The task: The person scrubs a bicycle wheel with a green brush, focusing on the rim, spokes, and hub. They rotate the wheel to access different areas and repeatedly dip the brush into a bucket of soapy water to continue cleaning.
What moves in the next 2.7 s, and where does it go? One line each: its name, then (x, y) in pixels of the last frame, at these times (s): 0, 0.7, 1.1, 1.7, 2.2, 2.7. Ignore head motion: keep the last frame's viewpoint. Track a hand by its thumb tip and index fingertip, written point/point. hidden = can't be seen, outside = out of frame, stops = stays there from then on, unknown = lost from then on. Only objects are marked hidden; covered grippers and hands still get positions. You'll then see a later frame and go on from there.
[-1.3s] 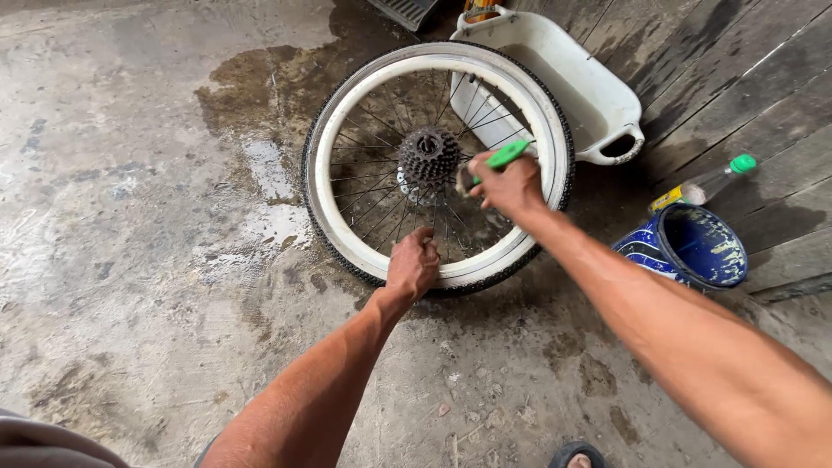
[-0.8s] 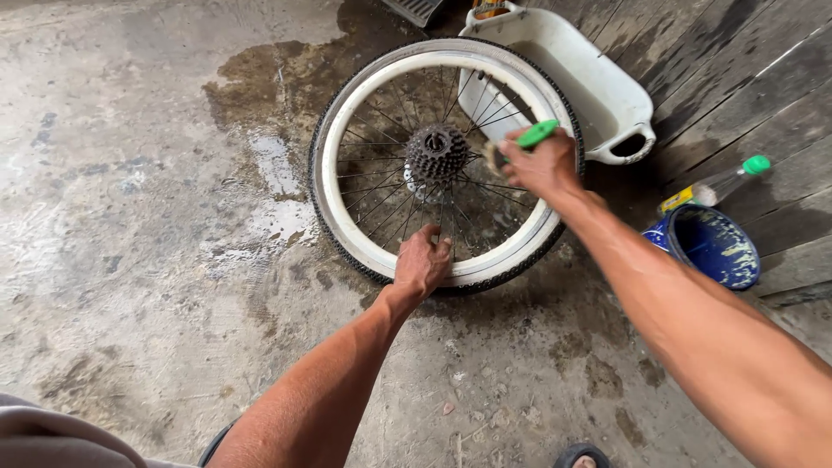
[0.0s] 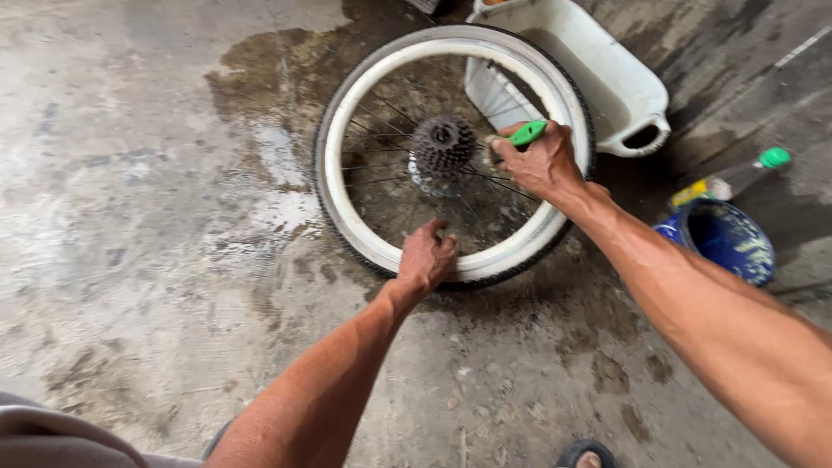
green-handled brush: (515, 140) (539, 191) (590, 124) (604, 113) (629, 146) (687, 187)
left hand: (451, 234)/(445, 220) (452, 235)/(450, 229) (456, 230)/(447, 221) (401, 156)/(413, 180) (411, 156)/(430, 177) (394, 128)/(407, 151)
right hand: (497, 142)/(502, 144) (545, 206)/(554, 206) (580, 128)/(597, 142) (573, 100)/(581, 117) (593, 130)/(608, 140) (687, 141)/(659, 166)

